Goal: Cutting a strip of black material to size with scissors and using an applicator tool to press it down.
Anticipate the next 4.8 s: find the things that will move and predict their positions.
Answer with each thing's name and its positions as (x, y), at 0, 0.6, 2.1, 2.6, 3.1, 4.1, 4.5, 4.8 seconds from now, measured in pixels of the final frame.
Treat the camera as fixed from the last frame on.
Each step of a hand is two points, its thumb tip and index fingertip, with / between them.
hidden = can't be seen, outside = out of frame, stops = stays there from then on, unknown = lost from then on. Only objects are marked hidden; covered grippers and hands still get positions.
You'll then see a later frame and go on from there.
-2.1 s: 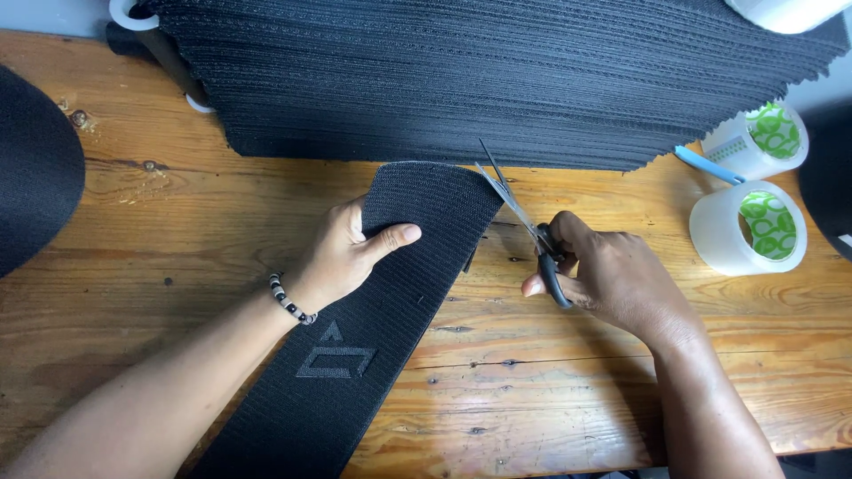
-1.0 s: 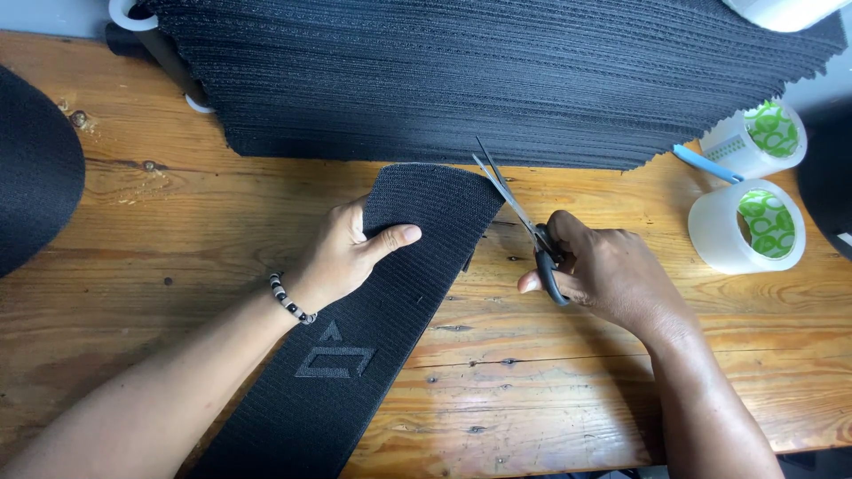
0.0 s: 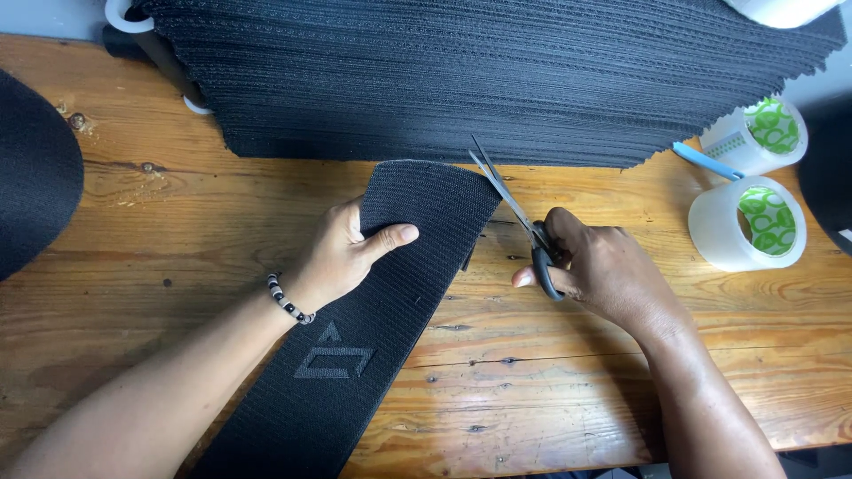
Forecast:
black-handled scissors: (530, 232) (528, 233) (527, 231) (528, 234) (549, 225) (530, 238) stops

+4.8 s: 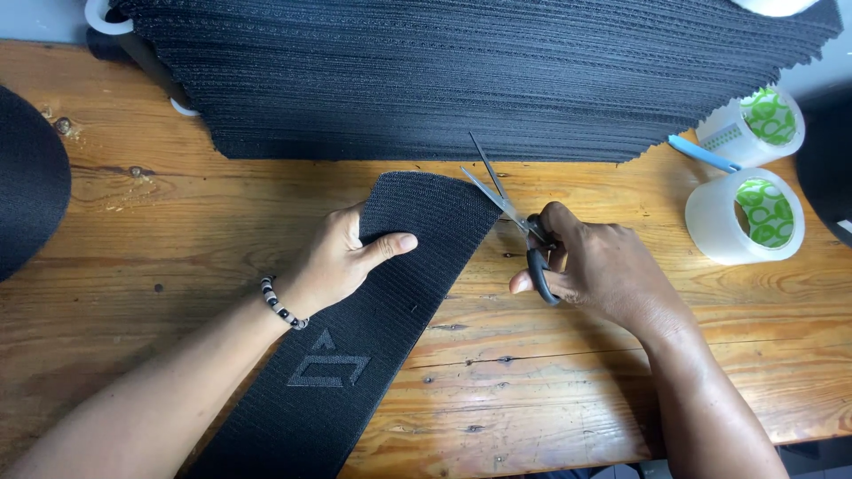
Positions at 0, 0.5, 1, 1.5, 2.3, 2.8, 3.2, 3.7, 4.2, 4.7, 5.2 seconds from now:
black-handled scissors: (524, 229) (525, 230) (528, 227) (556, 211) (533, 233) (533, 234) (532, 234) (537, 227) (537, 231) (531, 233) (530, 232)
right hand: (511, 281)/(546, 249) (512, 286)/(549, 254) (516, 273)/(549, 258) (517, 255)/(536, 225) (541, 281)/(556, 255) (532, 289)/(561, 258) (527, 287)/(566, 260) (529, 274)/(568, 262) (543, 276)/(553, 259) (530, 285)/(561, 260) (528, 278)/(563, 265)

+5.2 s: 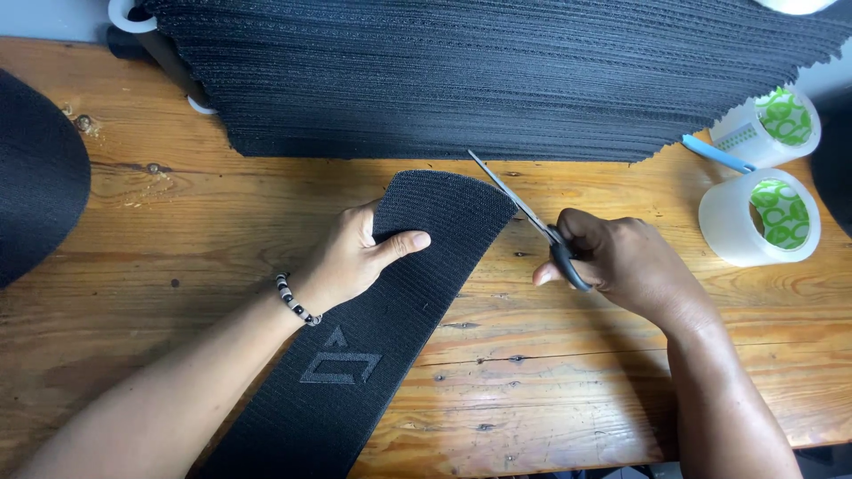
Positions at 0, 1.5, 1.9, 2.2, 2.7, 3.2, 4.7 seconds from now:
black textured strip with embossed logo: (354, 345) (343, 342) (341, 343) (353, 349) (373, 369) (432, 338) (491, 244)
black-handled scissors: (543, 230) (566, 242) (624, 213) (664, 226) stops
left hand: (425, 237)/(426, 221) (373, 193)/(380, 161) (372, 198)/(378, 163) (410, 219)/(414, 193) (451, 266)/(450, 247) (524, 213)/(466, 227) (266, 236)/(256, 224)
right hand: (540, 277)/(575, 264) (590, 267)/(600, 221) (666, 225)/(649, 205) (576, 215)/(571, 188) (514, 239)/(508, 252) (451, 348)/(440, 292) (593, 263)/(612, 241)

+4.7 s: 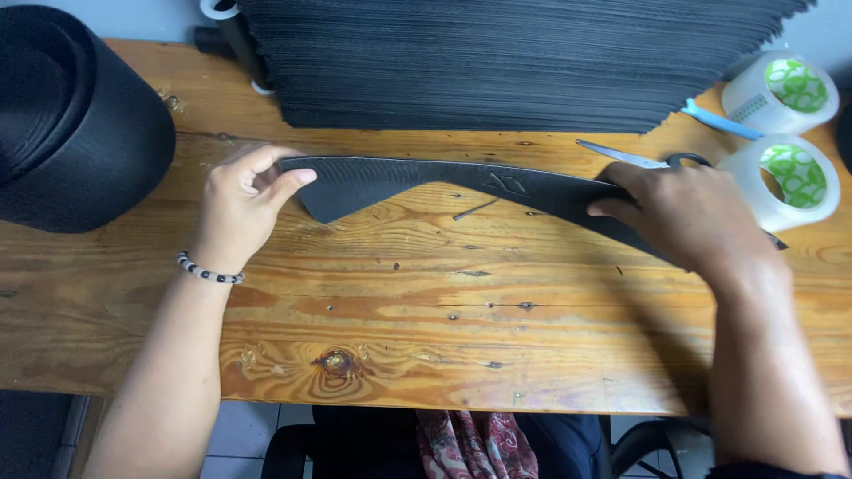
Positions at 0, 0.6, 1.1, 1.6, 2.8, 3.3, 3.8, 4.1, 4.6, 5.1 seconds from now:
black textured strip with embossed logo: (499, 185) (475, 176) (470, 171) (470, 174) (429, 164) (429, 163) (437, 154) (417, 183) (364, 248) (336, 263)
left hand: (310, 172)/(302, 164) (269, 151)/(253, 171) (259, 151)/(247, 168) (255, 150)/(248, 176) (211, 130)/(211, 154) (212, 128)/(207, 159) (185, 127)/(187, 139) (163, 164)/(153, 212) (136, 221)/(103, 178) (447, 217)/(424, 222)
right hand: (597, 207)/(615, 189) (694, 180)/(699, 171) (685, 164)/(694, 161) (678, 166)/(685, 158) (643, 174)/(661, 173) (640, 167)/(656, 165) (668, 155)/(687, 156) (661, 181)/(679, 178) (574, 223)/(615, 226) (554, 246)/(557, 241)

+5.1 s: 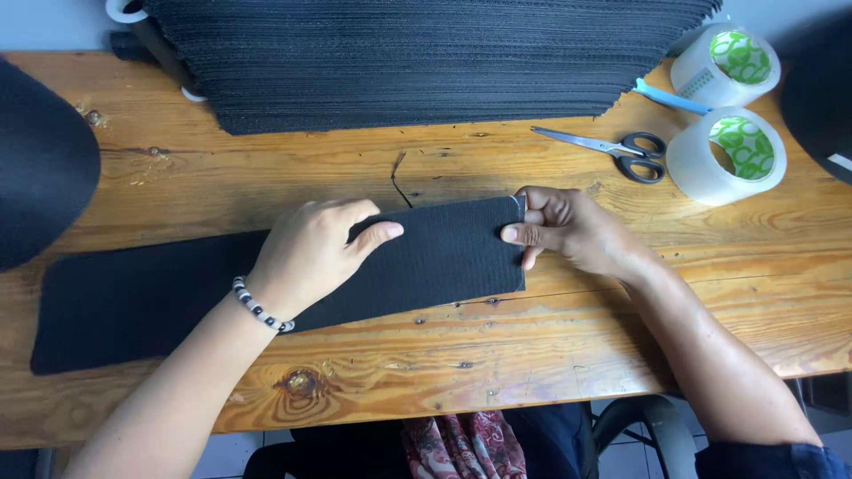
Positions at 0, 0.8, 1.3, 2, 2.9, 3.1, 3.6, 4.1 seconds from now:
black textured strip with embossed logo: (286, 279) (245, 231) (245, 232) (242, 237) (226, 231) (231, 236) stops
light blue applicator brush: (667, 98) (667, 98) (650, 108) (551, 134) (472, 265) (417, 186) (434, 216) (488, 326)
left hand: (397, 221)/(376, 228) (261, 138)/(254, 164) (263, 139)/(255, 169) (259, 139)/(254, 164) (245, 133)/(242, 160) (243, 130)/(239, 161) (258, 140)/(257, 165) (268, 146)/(260, 170)
right hand: (514, 239)/(517, 233) (661, 121)/(675, 107) (673, 106)/(688, 115) (573, 148)/(591, 115) (501, 260)/(502, 268) (465, 176)/(461, 168) (490, 208)/(485, 230) (519, 316)/(507, 325)

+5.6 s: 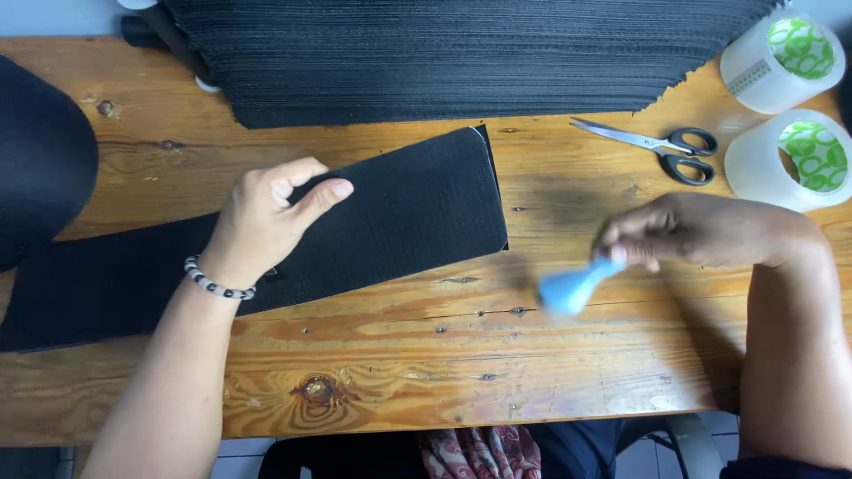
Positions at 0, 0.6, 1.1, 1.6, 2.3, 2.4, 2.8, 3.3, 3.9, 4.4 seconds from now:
black textured strip with embossed logo: (277, 266) (277, 265) (272, 251) (264, 258) (278, 267) (280, 269) (281, 267) (286, 267) (293, 254) (309, 237)
light blue applicator brush: (595, 273) (543, 215) (515, 211) (488, 226) (580, 156) (578, 151) (581, 145) stops
left hand: (344, 185)/(332, 198) (339, 185)/(325, 200) (299, 158)/(287, 186) (297, 154)/(286, 182) (372, 209)/(357, 211) (377, 214)/(358, 220) (388, 216)/(362, 224) (391, 214)/(372, 211) (401, 201)/(384, 191) (492, 182)/(512, 148)
right hand: (620, 254)/(602, 270) (591, 228)/(565, 239) (543, 209)/(530, 228) (534, 222)/(516, 241) (602, 155)/(592, 153) (603, 152)/(605, 153) (525, 199)/(524, 199) (495, 239)/(522, 257) (504, 219)/(534, 238) (497, 213)/(527, 233)

